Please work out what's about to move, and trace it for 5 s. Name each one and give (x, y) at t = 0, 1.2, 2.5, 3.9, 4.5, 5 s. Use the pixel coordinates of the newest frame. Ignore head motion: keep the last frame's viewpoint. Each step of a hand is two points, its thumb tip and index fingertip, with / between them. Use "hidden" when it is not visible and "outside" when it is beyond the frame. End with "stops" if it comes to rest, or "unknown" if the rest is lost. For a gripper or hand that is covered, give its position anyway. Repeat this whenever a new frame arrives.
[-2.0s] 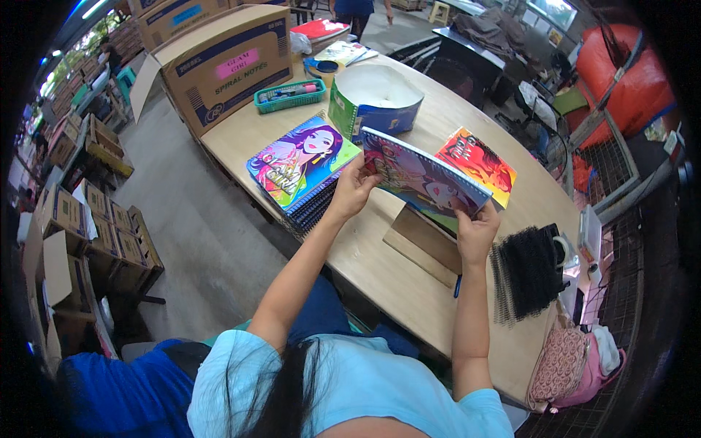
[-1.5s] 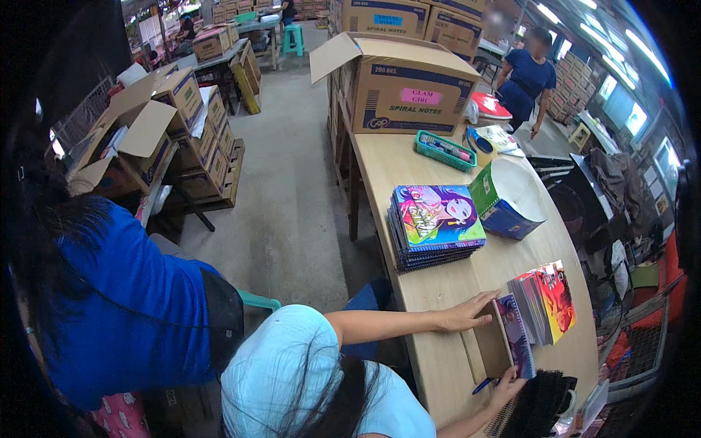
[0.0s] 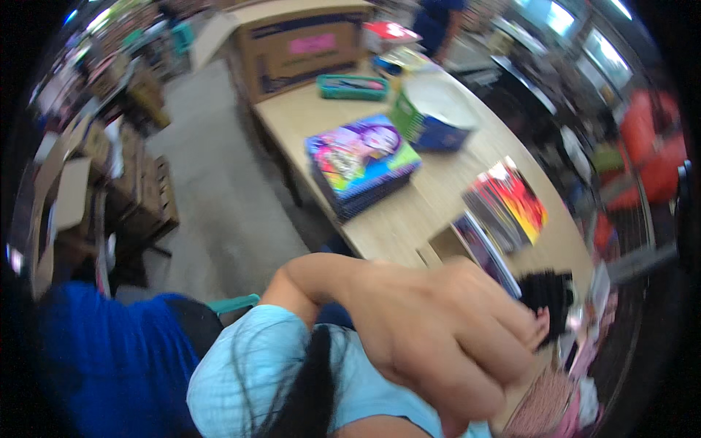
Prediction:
black spiral binding coil: hidden hidden (510, 322) (521, 310) (516, 309) (505, 331)
left hand: outside/(451, 388) (515, 297)/(518, 288) (510, 297)/(509, 291) (503, 296)/(507, 292) (506, 293)/(510, 289) (497, 312)/(509, 302)
right hand: (544, 317)/(546, 308) (526, 286)/(529, 285) (523, 298)/(522, 291) (510, 304)/(515, 299) (510, 305)/(515, 298) (520, 285)/(527, 270)

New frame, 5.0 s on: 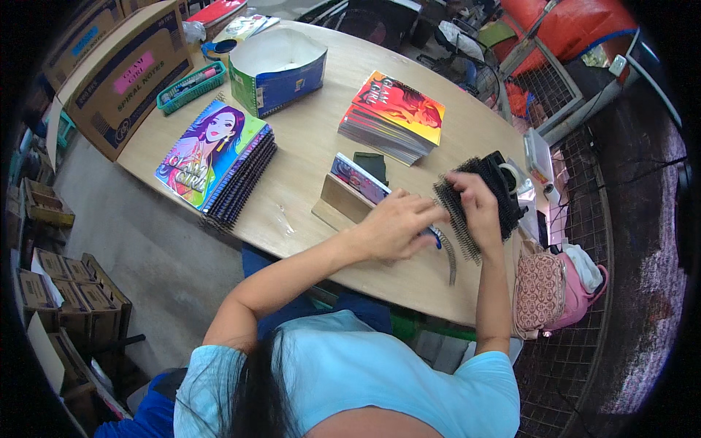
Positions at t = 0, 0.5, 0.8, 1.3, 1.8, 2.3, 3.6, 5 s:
purple illustrated notebook: (376, 194) (378, 196) (377, 194) (375, 195) (389, 203) (407, 200) (396, 192) (396, 193)
black spiral binding coil: (449, 255) (458, 257) (455, 240) (447, 234) (454, 244) (444, 218) (415, 192) (406, 187)
dark green rubber pad: (370, 165) (398, 169) (454, 218) (451, 210) (422, 206) (431, 199) (407, 172) (392, 163)
left hand: (431, 238)/(439, 223) (436, 242)/(431, 230) (422, 228)/(426, 212) (418, 228)/(427, 192) (390, 202)/(372, 171) (395, 199)/(376, 175) (360, 168)/(356, 153) (354, 168)/(353, 153)
right hand: (445, 198)/(445, 178) (403, 189)/(387, 167) (470, 221)/(442, 210) (449, 218)/(431, 210) (431, 208)/(418, 198) (445, 197)/(420, 188) (422, 167)/(400, 159) (395, 163)/(386, 165)

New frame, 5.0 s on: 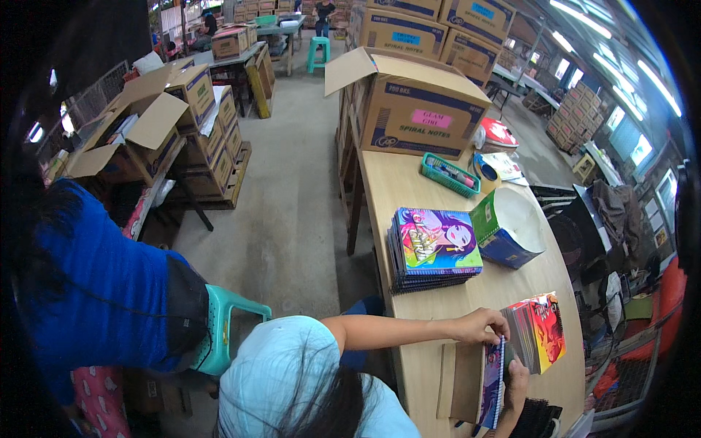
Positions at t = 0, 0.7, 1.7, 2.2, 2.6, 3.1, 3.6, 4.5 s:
dark green rubber pad: (509, 361) (513, 363) (510, 387) (509, 397) stops
left hand: (495, 344)/(504, 335) (381, 62)/(361, 30) (75, 229)/(64, 244) (119, 313)/(110, 355) (500, 378)/(525, 344) (501, 344)/(509, 338) stops
right hand: (513, 363)/(504, 359) (498, 379)/(504, 367) (498, 391)/(513, 380) (529, 424)/(534, 412) (489, 389)/(510, 378) (497, 366)/(511, 361) (502, 356)/(510, 357) (502, 347)/(509, 350)

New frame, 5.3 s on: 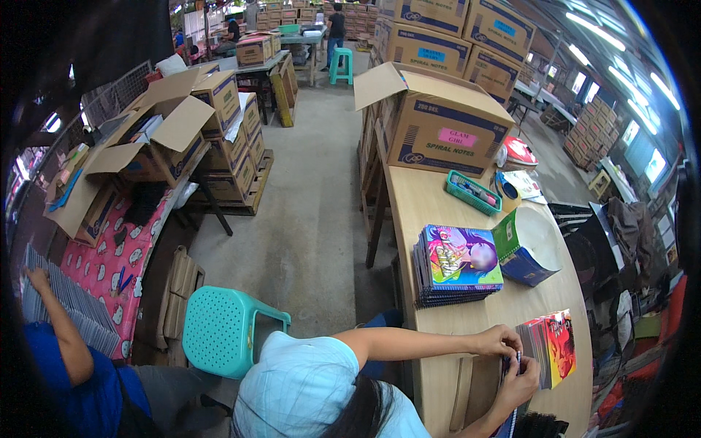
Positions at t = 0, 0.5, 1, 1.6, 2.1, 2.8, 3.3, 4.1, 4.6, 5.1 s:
left hand: (514, 359)/(517, 355) (514, 358)/(518, 354) (513, 357)/(517, 354) (513, 358)/(519, 350) (419, 81)/(401, 38) (354, 61)/(332, 32) (359, 68)/(333, 37) (385, 286)/(380, 268) (386, 362)/(387, 352) (376, 328)/(372, 321)
right hand: (517, 358)/(524, 363) (517, 357)/(523, 364) (517, 359)/(523, 364) (515, 360)/(523, 362) (545, 397)/(555, 392) (535, 420)/(542, 413) (535, 421)/(540, 416) (538, 423)/(541, 418) (537, 413)/(544, 408) (600, 330)/(617, 320)

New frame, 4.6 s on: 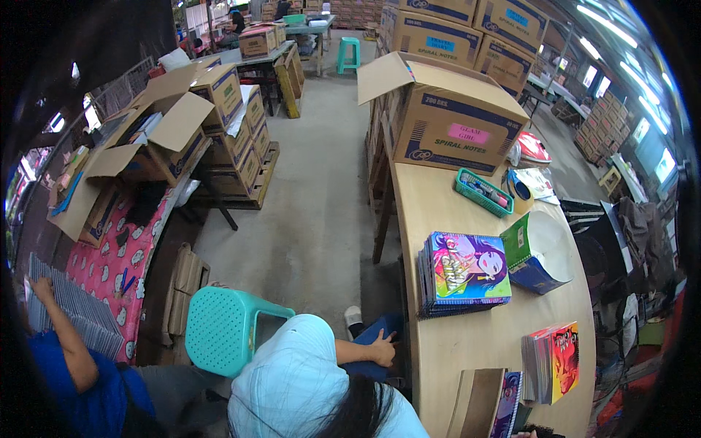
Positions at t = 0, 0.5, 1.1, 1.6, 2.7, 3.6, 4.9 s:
left hand: (389, 365)/(390, 354) (379, 330)/(377, 322) (316, 212)/(317, 203) (290, 102)/(290, 100) (354, 43)/(359, 43) (365, 4)/outside (368, 5)/(367, 2)
right hand: outside/(537, 435) (604, 369)/(623, 358) (322, 50)/(326, 30) (348, 135)/(350, 136) (367, 92)/(368, 96) (392, 64)/(393, 66) (398, 41)/(399, 44)

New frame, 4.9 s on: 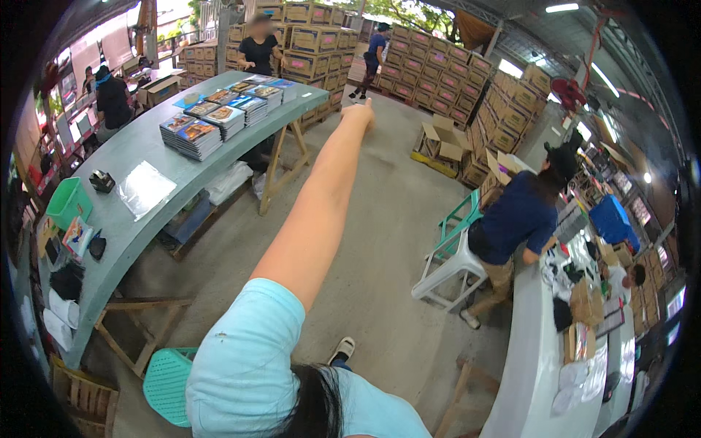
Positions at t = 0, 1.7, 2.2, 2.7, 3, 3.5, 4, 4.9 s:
left hand: (358, 130)/(368, 96) (367, 94)/(365, 88) (326, 135)/(322, 137) (312, 152)/(306, 154) (328, 165)/(323, 169) (324, 188)/(314, 190) (336, 222)/(327, 228) (404, 342)/(406, 350)
right hand: (390, 413)/(392, 412) (409, 200)/(410, 200) (370, 118)/(370, 121) (387, 159)/(388, 159) (372, 144)/(370, 146) (412, 102)/(418, 98) (392, 93)/(395, 92) (316, 256)/(312, 257)

